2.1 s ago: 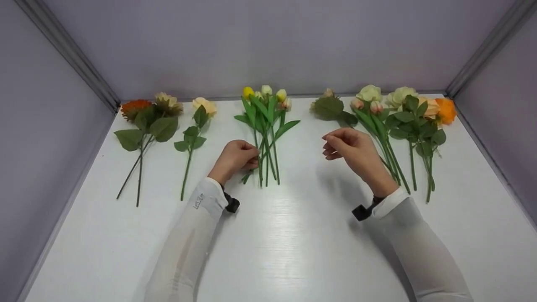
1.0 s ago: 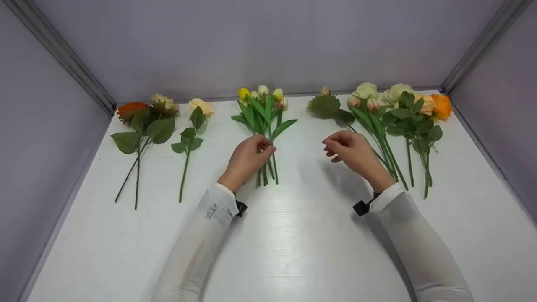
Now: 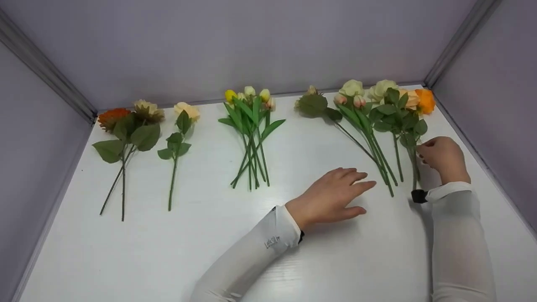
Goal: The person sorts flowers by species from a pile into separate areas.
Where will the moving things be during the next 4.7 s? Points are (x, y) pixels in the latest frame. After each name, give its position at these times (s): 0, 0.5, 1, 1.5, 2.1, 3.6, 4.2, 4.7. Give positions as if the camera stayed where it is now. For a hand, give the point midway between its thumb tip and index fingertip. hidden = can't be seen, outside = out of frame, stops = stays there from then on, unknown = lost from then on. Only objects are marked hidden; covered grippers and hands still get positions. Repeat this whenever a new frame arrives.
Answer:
orange rose: (417, 130) (416, 131) (428, 126) (430, 103) (320, 93) (302, 109) (251, 101) (182, 130)
left hand: (368, 195) (363, 197) (362, 197) (352, 186) (304, 171) (296, 177) (247, 167) (172, 174)
right hand: (418, 149) (416, 153) (423, 152) (417, 131) (313, 142) (295, 152) stops

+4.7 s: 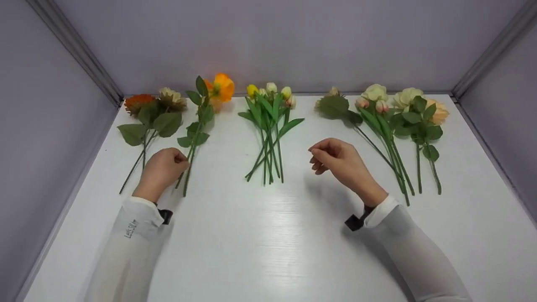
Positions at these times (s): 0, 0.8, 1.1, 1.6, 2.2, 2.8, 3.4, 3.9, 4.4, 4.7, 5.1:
orange rose: (204, 120) (212, 125) (216, 127) (222, 128) (212, 126) stops
left hand: (190, 162) (201, 167) (205, 155) (218, 155) (198, 157) (197, 163) (254, 148) (367, 186) (379, 194) (378, 192) (376, 189)
right hand: (311, 151) (311, 152) (318, 149) (336, 144) (333, 145) (333, 146) (364, 142) (431, 155) (433, 175) (433, 174) (436, 169)

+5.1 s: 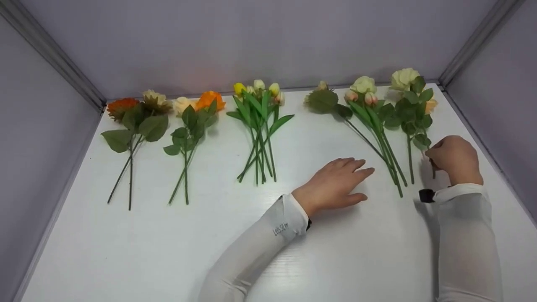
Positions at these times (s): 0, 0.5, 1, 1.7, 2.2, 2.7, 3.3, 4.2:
cream white rose: (419, 119) (385, 101) (317, 99) (302, 97) (198, 108) (191, 134) (194, 135) (194, 137)
left hand: (369, 182) (352, 151) (324, 126) (304, 123) (206, 128) (196, 148) (197, 147) (341, 173)
right hand: (426, 159) (387, 136) (327, 153) (321, 154) (320, 157) (312, 164) (314, 163) (407, 146)

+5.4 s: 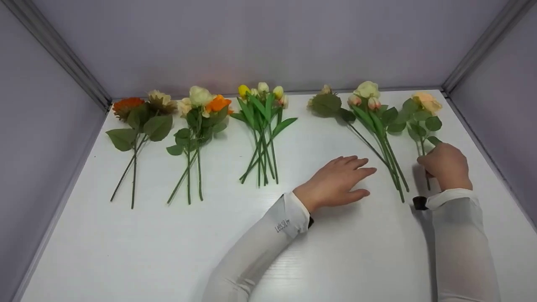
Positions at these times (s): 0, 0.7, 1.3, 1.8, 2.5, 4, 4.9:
peach rose: (421, 131) (336, 105) (324, 109) (263, 112) (197, 131) (196, 136) (196, 136)
left hand: (371, 179) (331, 132) (323, 132) (262, 129) (189, 138) (332, 168) (348, 171)
right hand: (423, 166) (343, 152) (324, 159) (318, 159) (316, 162) (386, 150) (387, 154)

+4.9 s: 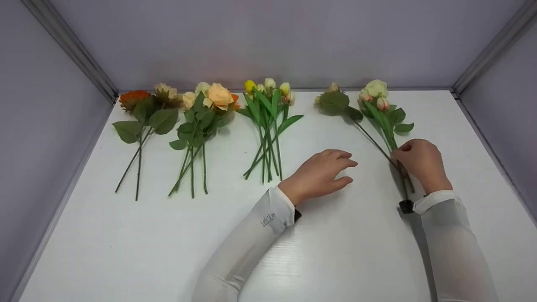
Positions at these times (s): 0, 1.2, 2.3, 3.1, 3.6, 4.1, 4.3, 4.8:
pink tulip: (387, 131) (321, 121) (274, 119) (281, 123) (282, 128) stops
left hand: (353, 171) (328, 131) (270, 123) (276, 127) (275, 127) (273, 125) (262, 125) (266, 130)
right hand: (394, 155) (330, 154) stops

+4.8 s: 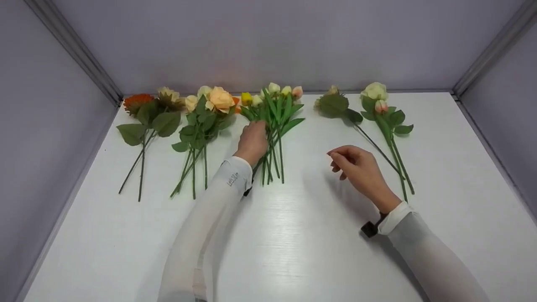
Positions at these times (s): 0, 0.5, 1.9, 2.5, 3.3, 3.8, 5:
pink tulip: (393, 150) (393, 150) (393, 149) (380, 129) (335, 122) (262, 111) (263, 131)
left hand: (267, 132) (271, 127) (368, 177) (353, 149) (339, 133) (271, 119) (266, 133)
right hand: (329, 154) (344, 148) (400, 172) (381, 151) (343, 153) (332, 160) (327, 165)

